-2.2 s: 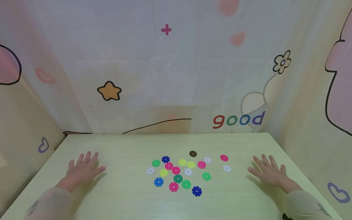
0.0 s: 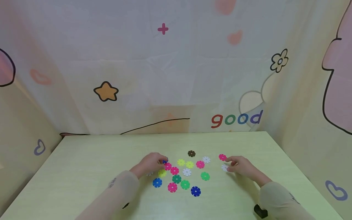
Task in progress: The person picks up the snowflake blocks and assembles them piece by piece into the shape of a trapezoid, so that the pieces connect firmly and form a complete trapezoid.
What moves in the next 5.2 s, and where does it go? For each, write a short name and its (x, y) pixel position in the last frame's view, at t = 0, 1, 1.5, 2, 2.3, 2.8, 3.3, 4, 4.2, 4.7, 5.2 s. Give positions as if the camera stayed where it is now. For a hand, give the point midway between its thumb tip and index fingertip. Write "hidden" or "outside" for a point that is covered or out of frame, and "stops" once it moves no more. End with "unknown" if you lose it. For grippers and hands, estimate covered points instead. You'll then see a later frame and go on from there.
pink snowflake block: (168, 166) (168, 167) (169, 170) (166, 166) (167, 166) (173, 170) (178, 173) (179, 176) (179, 178) (182, 181) (184, 185)
white snowflake block: (225, 167) (225, 168) (226, 169) (223, 168) (210, 166) (197, 168) (189, 174) (187, 177) (187, 179) (188, 183) (188, 185)
left hand: (171, 161) (172, 164) (173, 165) (170, 163) (170, 163) (176, 167) (181, 170) (183, 173) (183, 175) (184, 177) (185, 180)
right hand: (225, 162) (226, 166) (225, 166) (222, 162) (210, 160) (197, 162) (190, 167) (188, 170) (188, 171) (188, 174) (189, 176)

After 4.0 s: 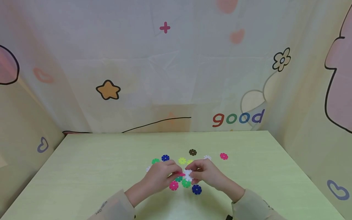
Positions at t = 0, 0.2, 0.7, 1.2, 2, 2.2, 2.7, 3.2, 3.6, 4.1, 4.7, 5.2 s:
pink snowflake block: (180, 175) (180, 176) (183, 179) (185, 183) (176, 185) (173, 183) (167, 179) (166, 179) (168, 179) (170, 180) (172, 182) (172, 183)
white snowflake block: (188, 175) (188, 177) (189, 181) (189, 183) (186, 183) (182, 181) (175, 179) (174, 179) (176, 179) (178, 180) (180, 181) (180, 183)
dark blue snowflake block: (197, 189) (197, 189) (197, 189) (197, 189) (197, 189) (197, 189) (196, 189) (197, 189) (192, 180) (189, 179) (187, 180) (186, 181)
left hand: (184, 172) (184, 173) (185, 176) (186, 179) (189, 180) (185, 178) (178, 177) (177, 176) (179, 176) (182, 177) (183, 178) (184, 180)
right hand: (189, 168) (189, 169) (190, 172) (190, 174) (188, 171) (191, 174) (196, 184) (198, 183) (194, 175) (190, 175) (189, 177) (188, 178)

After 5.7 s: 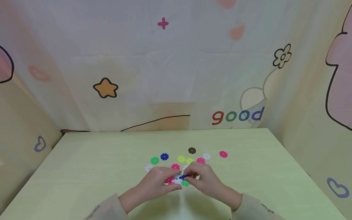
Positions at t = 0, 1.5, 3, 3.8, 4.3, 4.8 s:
pink snowflake block: (169, 182) (157, 176) hidden hidden hidden hidden
white snowflake block: (177, 180) (164, 175) (169, 174) (170, 175) stops
dark blue snowflake block: (183, 177) (171, 173) (175, 172) stops
light green snowflake block: (185, 183) (186, 181) (185, 171) (186, 170) (186, 173) (185, 173)
left hand: (185, 176) (172, 171) (176, 169) (178, 171) stops
right hand: (186, 174) (188, 177) (187, 164) stops

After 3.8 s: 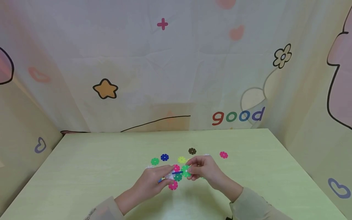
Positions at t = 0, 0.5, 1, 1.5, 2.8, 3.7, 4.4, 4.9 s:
dark blue snowflake block: (177, 172) (178, 175) (177, 175) (176, 175) (175, 177) (177, 179) (165, 178) (165, 179)
light green snowflake block: (186, 171) (186, 174) (186, 174) (185, 174) (183, 176) (185, 178) (173, 176) (174, 178)
left hand: (178, 171) (178, 173) (178, 173) (182, 173) (181, 174) (188, 175) (176, 175) (176, 176)
right hand: (188, 164) (189, 166) (187, 166) (188, 166) (186, 169) (188, 170) (207, 161) (207, 154)

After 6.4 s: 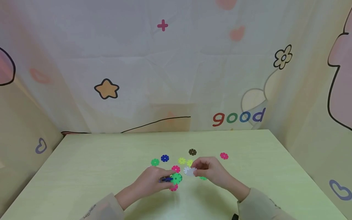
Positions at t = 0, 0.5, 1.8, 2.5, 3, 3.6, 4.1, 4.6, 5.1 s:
dark blue snowflake block: (167, 180) (168, 180) (166, 182) (167, 183) (160, 179) stops
light green snowflake block: (176, 178) (176, 180) (175, 182) (175, 182) (169, 178) (168, 178) (168, 178) (167, 176) (168, 175)
white snowflake block: (192, 172) (186, 177) (182, 180) (179, 177) (174, 173) (173, 173) (173, 173) (172, 171) (173, 170)
pink snowflake block: (224, 156) (224, 156) (224, 156) (224, 156) (224, 156) (223, 155) (224, 157) (217, 156) (202, 161)
left hand: (179, 176) (179, 177) (177, 184) (181, 181) (175, 175) (174, 174) (174, 174) (176, 170) (176, 169)
right hand: (193, 166) (188, 171) (185, 175) (185, 172) (213, 151) (223, 153) (224, 153) (218, 150) (204, 156)

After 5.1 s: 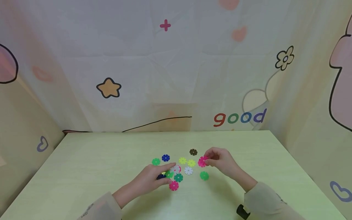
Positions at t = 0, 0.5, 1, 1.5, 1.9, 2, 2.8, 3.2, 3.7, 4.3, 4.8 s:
pink snowflake block: hidden (148, 193) (150, 191) (152, 191) (154, 190) (154, 190) (152, 191) (150, 192) (152, 197) (143, 198) (142, 198)
dark blue snowflake block: (161, 177) (161, 176) (164, 179) (165, 178) (166, 175) (166, 175) (165, 181) (165, 182) (165, 185) (156, 186) (156, 186)
light green snowflake block: (169, 174) (170, 174) (170, 171) (172, 169) (172, 167) (172, 167) (173, 170) (172, 172) (172, 174) hidden hidden
white snowflake block: (175, 169) (176, 168) (176, 166) (177, 165) (176, 162) (175, 162) (177, 166) (176, 168) (176, 170) (166, 171) (165, 171)
pink snowflake block: (203, 161) (194, 167) (189, 170) (187, 169) (184, 167) (184, 166) (186, 166) (185, 168) (184, 168) (172, 170) (171, 171)
left hand: (177, 169) (178, 168) (179, 164) (179, 162) (178, 159) (178, 160) (179, 163) (179, 164) (180, 166) (175, 166) (174, 166)
right hand: (205, 156) (195, 163) (191, 164) (189, 164) (188, 163) (188, 162) (189, 162) (188, 165) (187, 167) (190, 159) (195, 147)

